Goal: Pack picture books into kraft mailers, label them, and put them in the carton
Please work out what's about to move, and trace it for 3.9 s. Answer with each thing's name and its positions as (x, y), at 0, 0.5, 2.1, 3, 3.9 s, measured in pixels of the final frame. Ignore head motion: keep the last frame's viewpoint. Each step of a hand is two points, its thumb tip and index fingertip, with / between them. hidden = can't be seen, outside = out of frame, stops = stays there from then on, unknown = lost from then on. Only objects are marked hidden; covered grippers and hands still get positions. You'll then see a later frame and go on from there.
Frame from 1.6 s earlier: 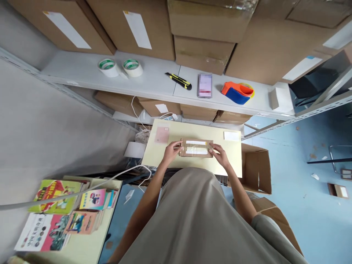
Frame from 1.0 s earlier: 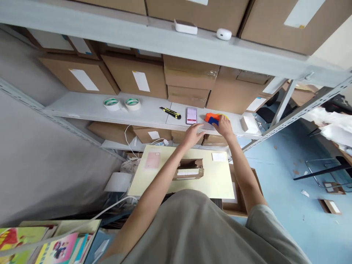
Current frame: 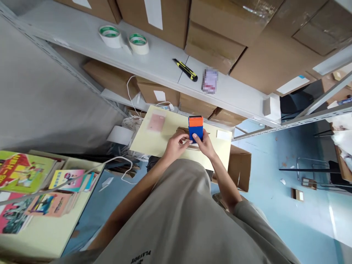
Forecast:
small kraft cardboard box with white labels: (186, 137) (186, 137) (186, 137) (194, 143) (194, 144)
orange and blue tape dispenser: (196, 128) (193, 142) (186, 129) (190, 133) (208, 141)
left hand: (193, 140)/(190, 138) (187, 128)/(185, 131) unknown
right hand: (194, 133)/(196, 133) (192, 147)/(197, 145) (178, 130)/(193, 131) (181, 135)/(199, 135) (203, 144)/(211, 144)

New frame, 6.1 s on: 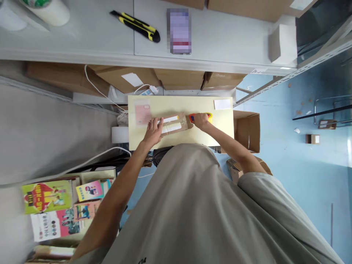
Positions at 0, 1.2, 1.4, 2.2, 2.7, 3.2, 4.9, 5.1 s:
small kraft cardboard box with white labels: (173, 124) (178, 129) (173, 132) (180, 121) (179, 115) (177, 115) stops
orange and blue tape dispenser: (199, 119) (228, 38) stops
left hand: (167, 138)/(163, 118) (175, 118)/(161, 105) (164, 137)/(158, 135) (166, 135)/(167, 133) (163, 117)/(157, 113) (170, 125)/(161, 114) (156, 124)/(151, 116) (140, 119)/(136, 116)
right hand: (192, 124)/(194, 122) (211, 78)/(221, 63) (189, 127)/(192, 124) (197, 131)/(196, 132) (196, 115)/(198, 112) (194, 119)/(198, 115) unknown

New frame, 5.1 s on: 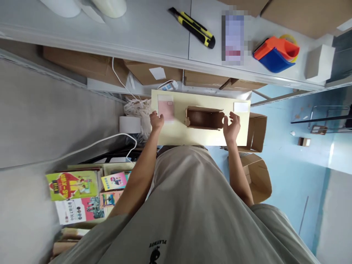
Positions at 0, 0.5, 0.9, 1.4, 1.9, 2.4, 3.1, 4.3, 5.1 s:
pink booklet in a clear plastic sleeve: (166, 109) (167, 108) (160, 109) (182, 103) (214, 106) (205, 120) (202, 122) hidden hidden

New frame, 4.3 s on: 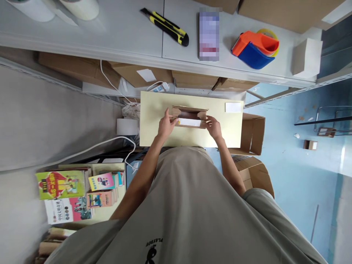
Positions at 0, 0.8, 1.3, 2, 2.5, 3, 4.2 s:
orange and blue tape dispenser: (256, 48) (256, 48) (256, 48) (256, 48) (256, 48) (256, 48) (192, 117)
left hand: (177, 120)/(172, 107) (174, 117)/(176, 114) (174, 118)/(175, 113) (172, 116)/(176, 114) (173, 117)/(177, 115) (204, 82)/(209, 80) (189, 129)/(187, 128)
right hand: (203, 122)/(204, 116) (203, 119)/(202, 116) (203, 117)/(202, 116) (203, 116)/(202, 117) (205, 115)/(202, 117) (245, 71)/(249, 59) (188, 124)/(191, 121)

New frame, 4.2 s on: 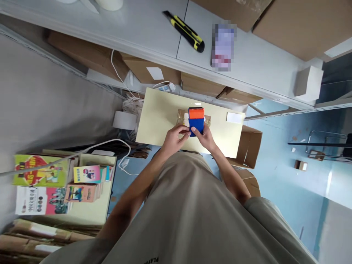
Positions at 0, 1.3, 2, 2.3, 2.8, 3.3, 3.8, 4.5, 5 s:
small kraft cardboard box with white labels: (187, 119) (187, 119) (187, 119) (194, 123) (195, 124) (195, 122) (197, 124) (200, 124) (201, 124)
orange and blue tape dispenser: (196, 121) (196, 119) (197, 120) (193, 119) (206, 126) (209, 123) (225, 126) (226, 131) (226, 134)
left hand: (192, 132)/(189, 131) (173, 117)/(173, 121) (178, 123)/(175, 115) (186, 124)/(186, 118) (183, 126)/(185, 120) (185, 118)/(182, 119) (183, 117)/(182, 118) (186, 116)/(185, 120) (186, 117)/(186, 121)
right hand: (191, 127)/(193, 125) (189, 124)/(206, 128) (190, 124)/(206, 128) (185, 122)/(199, 120) (198, 129)/(211, 129) (202, 126)/(211, 124) (215, 130)/(223, 130) (219, 133)/(222, 133) (218, 135)/(222, 135)

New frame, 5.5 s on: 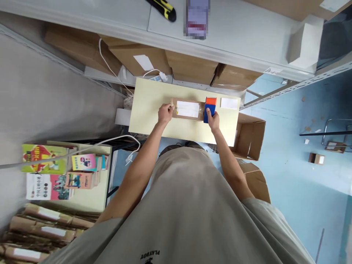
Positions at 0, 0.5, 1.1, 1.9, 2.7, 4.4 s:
small kraft cardboard box with white labels: (188, 109) (172, 105) (173, 104) (173, 104) (173, 104) (172, 100)
orange and blue tape dispenser: (207, 117) (195, 115) (188, 153) (201, 159) (200, 147) (206, 123)
left hand: (173, 107)/(174, 108) (159, 116)/(159, 113) (176, 150)/(176, 143) (192, 160)/(189, 158) (186, 142)/(186, 144) (184, 108)/(186, 112)

